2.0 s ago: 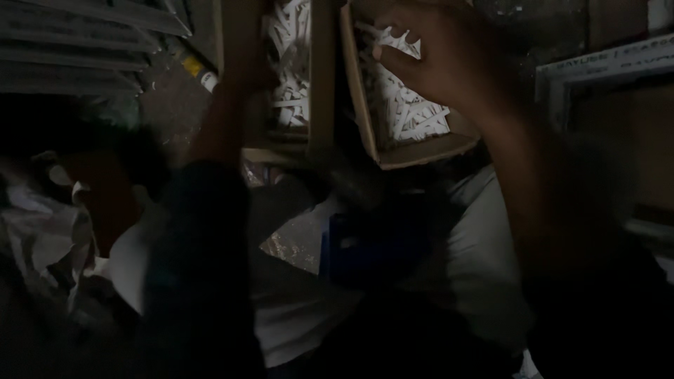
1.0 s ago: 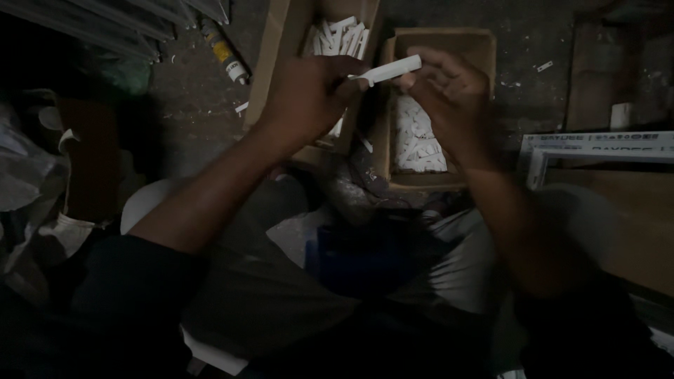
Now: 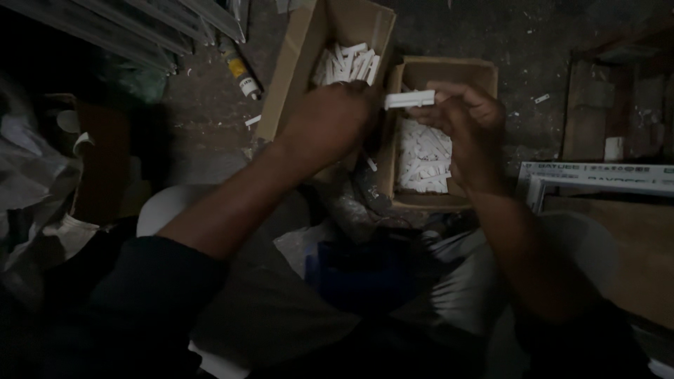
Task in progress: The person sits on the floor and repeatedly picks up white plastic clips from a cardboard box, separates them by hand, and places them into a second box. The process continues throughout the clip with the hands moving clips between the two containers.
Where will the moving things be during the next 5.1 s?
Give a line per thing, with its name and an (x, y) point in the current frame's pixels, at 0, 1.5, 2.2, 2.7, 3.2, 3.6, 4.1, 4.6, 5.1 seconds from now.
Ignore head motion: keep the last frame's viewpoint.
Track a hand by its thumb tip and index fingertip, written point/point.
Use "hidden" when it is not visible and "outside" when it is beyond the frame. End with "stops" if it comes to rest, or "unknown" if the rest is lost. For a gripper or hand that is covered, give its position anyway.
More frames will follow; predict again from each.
white plastic clip with pegs: (408, 100) (403, 97) (393, 117) (401, 106) (477, 86) (462, 94) (444, 104) hidden hidden
white plastic clip cover: (404, 98) (398, 98) (375, 97) (359, 87) (369, 108) (378, 125) hidden hidden hidden
left hand: (366, 115)/(366, 101) (396, 114)/(397, 82) (380, 102)/(377, 81) (356, 70)/(349, 55) unknown
right hand: (442, 93)/(430, 85) (429, 93)/(430, 86) (422, 109)/(423, 91) (433, 97)/(430, 91) (524, 74)/(522, 75) (428, 110)/(424, 95) (455, 119)/(458, 96) (432, 151)/(435, 111) (400, 178)/(387, 146)

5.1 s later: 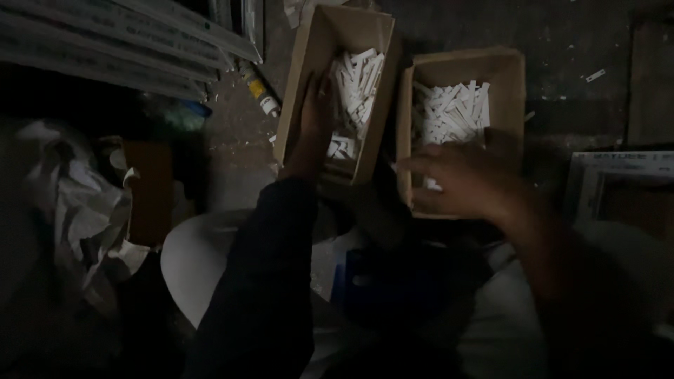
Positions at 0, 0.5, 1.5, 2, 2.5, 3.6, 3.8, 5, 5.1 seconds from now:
white plastic clip with pegs: hidden hidden (405, 110) (384, 117) (380, 125) (408, 124) (411, 125) (408, 135) (409, 133)
white plastic clip cover: hidden hidden (401, 115) (382, 116) (378, 123) (407, 126) (410, 127) (408, 137) (408, 135)
left hand: (343, 119)/(337, 81) (332, 99)/(330, 90) (368, 134)/(369, 105) (358, 113)/(364, 83) (362, 119)/(366, 88) (377, 154)/(372, 135) (383, 160)/(376, 141) (385, 176)/(386, 141) (385, 175)/(385, 141)
right hand: (410, 199)/(397, 164) (406, 195)/(397, 161) (433, 117)/(432, 95) (404, 146)/(409, 126) (399, 153)/(398, 138) (436, 119)/(436, 92) (436, 119)/(437, 91) (433, 120)/(431, 100) (433, 119)/(431, 99)

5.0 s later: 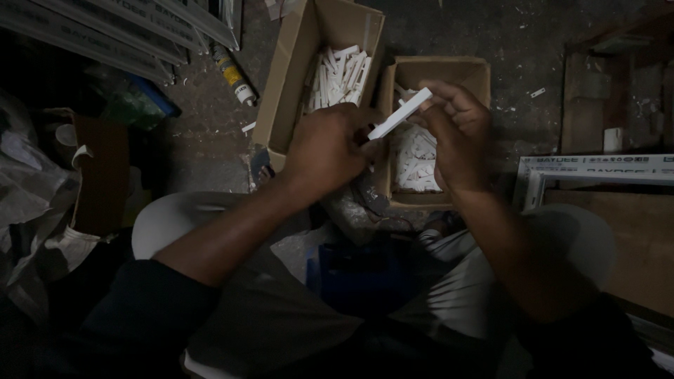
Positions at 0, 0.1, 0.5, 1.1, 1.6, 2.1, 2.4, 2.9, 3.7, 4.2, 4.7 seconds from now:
white plastic clip with pegs: (400, 114) (401, 112) (400, 111) (401, 110) (403, 111) (398, 126) (397, 142) (398, 150) (405, 146) (380, 115) (374, 103)
white plastic clip cover: (400, 116) (400, 114) (400, 113) (401, 112) (403, 113) (399, 128) (398, 143) (399, 151) (405, 146) (381, 115) (374, 101)
left hand: (377, 152)/(380, 118) (378, 150)/(379, 118) (378, 147)/(381, 116) (381, 147)/(384, 114) (380, 147)/(378, 116) (388, 123)/(390, 102) (393, 141)/(393, 127) (394, 155)/(382, 148) (390, 153)/(386, 137) (371, 121)/(365, 119) (363, 104)/(355, 103)
right hand: (424, 101)/(421, 83) (424, 100)/(421, 82) (425, 99)/(421, 81) (427, 95)/(422, 79) (427, 96)/(424, 81) (425, 104)/(416, 90) (420, 116)/(405, 107) (409, 134)/(394, 120) (407, 130)/(402, 118) (394, 145)/(398, 110) (389, 138)/(394, 116)

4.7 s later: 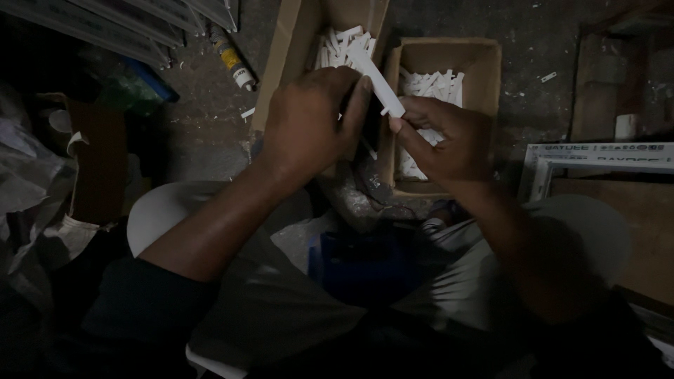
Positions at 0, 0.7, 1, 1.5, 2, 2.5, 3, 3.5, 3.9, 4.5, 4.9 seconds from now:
white plastic clip with pegs: (378, 84) (384, 74) (380, 79) (394, 80) (393, 78) (394, 77) (386, 88) (383, 100) (368, 93) stops
white plastic clip cover: (378, 82) (384, 73) (380, 79) (394, 80) (393, 78) (394, 77) (386, 88) (383, 100) (368, 93) stops
left hand: (367, 85)/(357, 84) (376, 88)/(365, 103) (394, 111)/(388, 125) (392, 121)/(391, 115) (392, 123)/(393, 112) (382, 131)/(383, 111) (379, 135)/(372, 119) (381, 142)/(369, 135) (377, 126)/(369, 129) (380, 127)/(368, 135) (381, 128)/(369, 135)
right hand: (393, 123)/(399, 99) (411, 110)/(415, 96) (408, 112)/(415, 99) (410, 108)/(399, 119) (414, 106)/(409, 130) (407, 115)/(409, 132) (396, 127)/(404, 132) (399, 136)/(406, 132) (393, 134)/(394, 110) (392, 129)/(397, 109) (393, 126)/(399, 108)

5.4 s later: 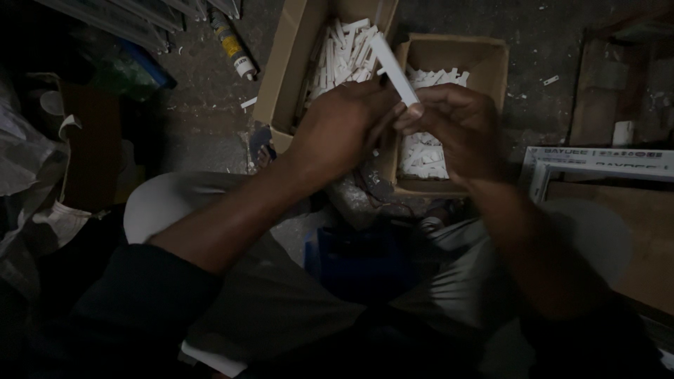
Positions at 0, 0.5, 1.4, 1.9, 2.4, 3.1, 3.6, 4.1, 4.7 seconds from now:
white plastic clip with pegs: (395, 72) (399, 78) (395, 84) (388, 86) (390, 86) (391, 84) (394, 85) (394, 81) (382, 104)
white plastic clip cover: (395, 72) (396, 77) (392, 82) (386, 84) (388, 84) (389, 83) (391, 84) (392, 78) (369, 101)
left hand: (390, 121)/(394, 104) (371, 72)/(368, 53) (382, 79)/(385, 46) (382, 81)/(382, 48) (383, 77)/(383, 49) (383, 77)/(383, 50) (383, 84)/(383, 50) (391, 87)/(384, 47) (361, 109)/(348, 95)
right hand: (416, 106)/(410, 100) (419, 101)/(429, 83) (404, 109)/(407, 80) (401, 111)/(401, 84) (399, 111)/(397, 82) (401, 108)/(393, 84) (403, 104)/(398, 79) (406, 102)/(401, 77) (401, 118)/(398, 94)

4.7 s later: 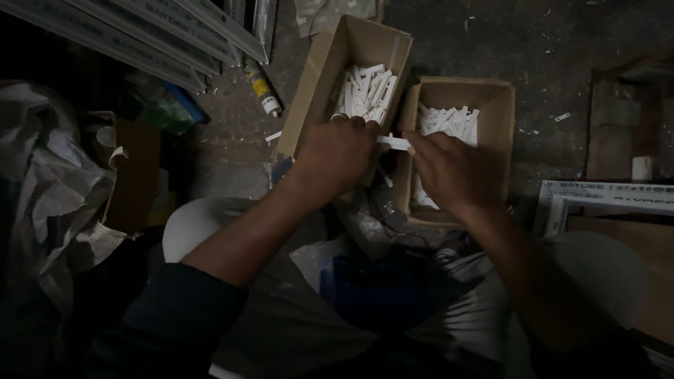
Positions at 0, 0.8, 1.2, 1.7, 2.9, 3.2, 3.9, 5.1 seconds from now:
white plastic clip with pegs: (396, 143) (427, 144) (404, 124) (403, 124) (403, 121) (400, 124) (409, 134) (520, 107)
white plastic clip cover: (383, 141) (402, 120) (397, 118) (397, 120) (398, 118) (395, 121) (405, 130) (374, 110)
left hand: (377, 148)/(364, 135) (396, 132)/(394, 102) (387, 121)/(385, 92) (382, 116)/(380, 96) (392, 129)/(389, 91) (391, 130)/(389, 96) (398, 134)/(410, 97) (369, 103)/(363, 85)
right hand: (414, 156)/(411, 134) (415, 147)/(428, 129) (416, 148)/(422, 128) (415, 149)/(415, 132) (413, 146)/(416, 125) (407, 152)/(409, 133) (419, 142)/(411, 138) (592, 84)/(573, 84)

